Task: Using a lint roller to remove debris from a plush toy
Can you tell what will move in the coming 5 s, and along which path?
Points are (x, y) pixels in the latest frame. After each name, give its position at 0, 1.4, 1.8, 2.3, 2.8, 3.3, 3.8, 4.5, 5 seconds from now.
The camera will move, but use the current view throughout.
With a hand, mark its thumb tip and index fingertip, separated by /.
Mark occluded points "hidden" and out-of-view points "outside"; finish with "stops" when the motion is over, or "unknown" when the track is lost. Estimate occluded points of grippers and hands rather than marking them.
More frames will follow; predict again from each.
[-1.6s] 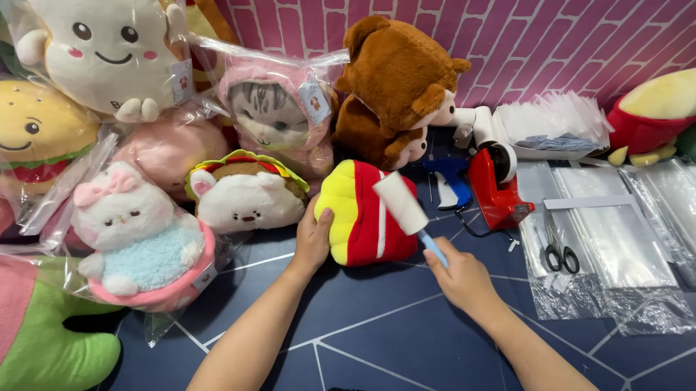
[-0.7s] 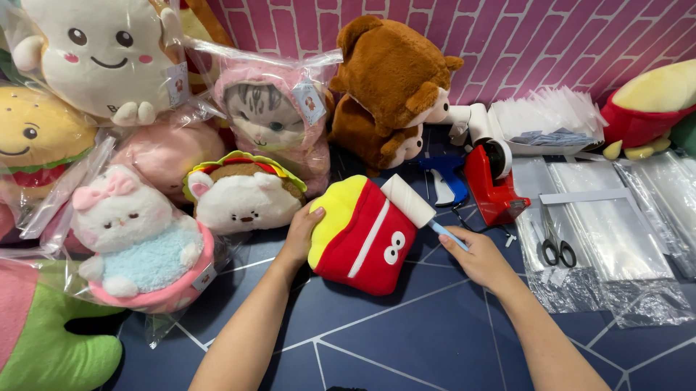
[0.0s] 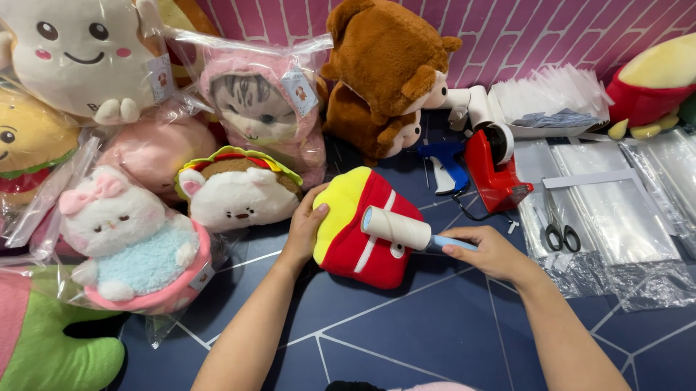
red and yellow french fries plush toy: (365, 227) (369, 231) (372, 232) (372, 236) (369, 237) (375, 240) (375, 219) (388, 232) (374, 207)
white lint roller with light blue handle: (405, 230) (393, 214) (380, 242) (372, 240) (372, 204) (403, 201) (387, 234) (427, 188) (461, 175)
left hand: (326, 200)/(332, 182) (331, 207)/(336, 188) (333, 208)/(339, 189) (322, 196)/(339, 190) (322, 195)/(343, 198) (326, 199)/(344, 194) (323, 196)/(334, 185) (362, 235)/(347, 197) (338, 205)/(333, 189)
right hand: (445, 245)/(435, 238) (436, 245)/(429, 226) (426, 269)/(419, 245) (414, 268)/(411, 249) (413, 239)/(412, 223) (438, 239)/(437, 221) (429, 266)/(424, 243) (448, 223)/(444, 222) (470, 217)/(467, 214)

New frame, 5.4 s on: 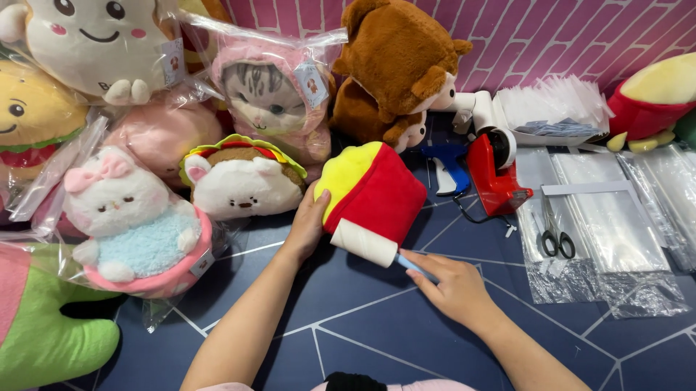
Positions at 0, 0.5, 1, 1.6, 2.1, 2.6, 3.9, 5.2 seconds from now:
red and yellow french fries plush toy: (371, 198) (370, 201) (373, 215) (373, 206) (372, 211) (374, 210) (373, 211) (372, 221)
white lint roller with light blue handle: (372, 247) (368, 243) (391, 221) (362, 245) (405, 209) (431, 195) (401, 219) (408, 213)
left hand: (327, 191)/(331, 179) (326, 191)/(331, 176) (334, 195)/(340, 181) (332, 192)/(332, 171) (333, 192)/(334, 171) (334, 193)/(334, 170) (331, 192)/(331, 170) (344, 208)/(341, 179)
right hand: (411, 273)/(403, 251) (404, 274)/(395, 255) (418, 261)/(415, 240) (399, 275)/(391, 255) (430, 249)/(427, 229) (440, 236)/(447, 233) (424, 250)/(424, 252) (434, 242)/(434, 247)

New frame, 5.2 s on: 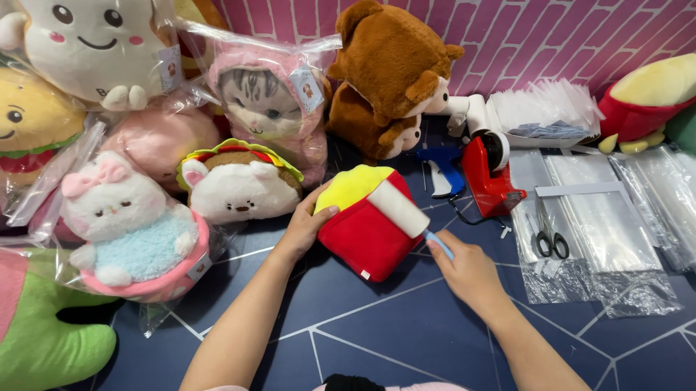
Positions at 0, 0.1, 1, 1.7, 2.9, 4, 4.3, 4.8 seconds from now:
red and yellow french fries plush toy: (369, 223) (371, 223) (368, 209) (367, 203) (367, 197) (359, 196) (361, 211) (355, 206)
white lint roller with light blue handle: (405, 214) (426, 195) (379, 240) (425, 196) (375, 235) (385, 232) (421, 200) (416, 203)
left hand: (341, 210)/(337, 181) (341, 210)/(338, 182) (331, 203)/(333, 187) (330, 197)/(329, 179) (327, 195)/(327, 175) (325, 194)/(328, 188) (326, 196)/(328, 192) (330, 206)/(331, 192)
right hand: (431, 243)/(431, 248) (445, 225)/(444, 231) (409, 266)/(413, 269) (443, 226)/(444, 245) (404, 263)/(414, 267) (409, 263)/(416, 267) (440, 233)/(443, 246) (434, 232)/(440, 249)

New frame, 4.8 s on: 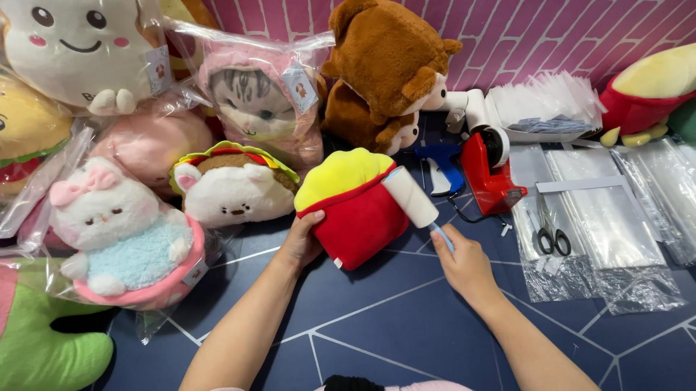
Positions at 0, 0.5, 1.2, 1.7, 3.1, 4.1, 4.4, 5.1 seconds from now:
red and yellow french fries plush toy: (353, 207) (359, 207) (367, 207) (372, 208) (371, 212) (370, 213) (370, 207) (367, 204)
white lint roller with light blue handle: (415, 203) (427, 192) (400, 211) (365, 241) (378, 183) (403, 171) (393, 184) (428, 173)
left hand: (328, 208)/(329, 194) (348, 224)/(338, 196) (360, 235)/(350, 209) (359, 243)/(349, 211) (374, 244)/(349, 203) (367, 244)/(341, 202) (366, 239)/(338, 200) (363, 235)/(336, 196)
right hand: (433, 232)/(440, 249) (441, 223)/(445, 243) (426, 235)/(432, 253) (395, 259)/(409, 270) (407, 232)/(403, 212) (422, 220)/(422, 200) (417, 230)/(416, 212) (439, 219)/(441, 204)

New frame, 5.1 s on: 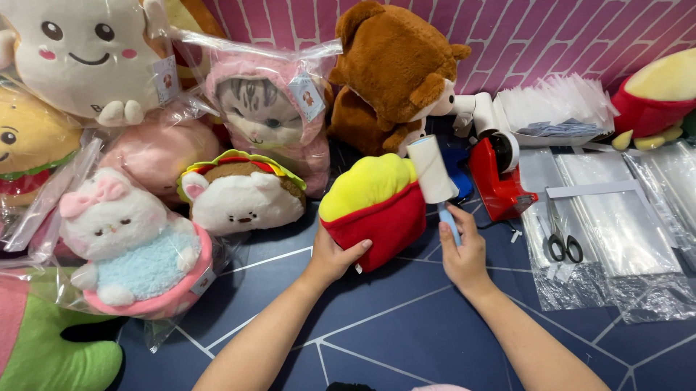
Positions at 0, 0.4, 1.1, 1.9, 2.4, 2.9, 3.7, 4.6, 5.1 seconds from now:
white lint roller with light blue handle: (434, 178) (417, 181) (417, 181) (424, 174) (375, 218) (368, 217) (429, 199) (366, 255) (424, 202)
left hand: (368, 242)/(342, 203) (366, 237)/(340, 199) (345, 222)/(333, 189) (354, 219)/(346, 197) (337, 209)/(342, 190) (338, 207)/(339, 190) (325, 201)/(325, 183) (325, 205)/(342, 194) (332, 197)/(337, 188)
right hand: (445, 225)/(448, 210) (435, 221)/(435, 206) (435, 218)/(435, 200) (438, 213)/(440, 195) (410, 249)/(402, 233) (403, 257)/(396, 239) (450, 240)/(446, 221) (405, 287)/(399, 268) (442, 245)/(442, 225)

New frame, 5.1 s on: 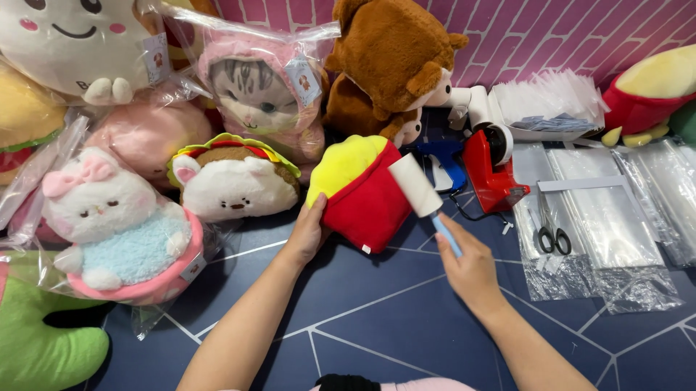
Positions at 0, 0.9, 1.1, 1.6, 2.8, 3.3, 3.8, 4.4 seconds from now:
white lint roller with light blue handle: (421, 193) (368, 241) (417, 195) (366, 239) (366, 242) (395, 210) (470, 180) (422, 199)
left hand: (328, 187)/(333, 178) (325, 200)/(337, 180) (326, 198)/(335, 188) (324, 195)/(334, 187) (324, 195)/(337, 183) (329, 192)/(332, 183) (327, 187)/(333, 180) (325, 185)/(332, 178)
right hand: (438, 237)/(438, 217) (401, 274)/(402, 268) (436, 235)/(434, 231) (399, 270)/(397, 259) (402, 272)/(397, 252) (418, 254)/(415, 236) (475, 235)/(481, 216) (442, 239)/(439, 247)

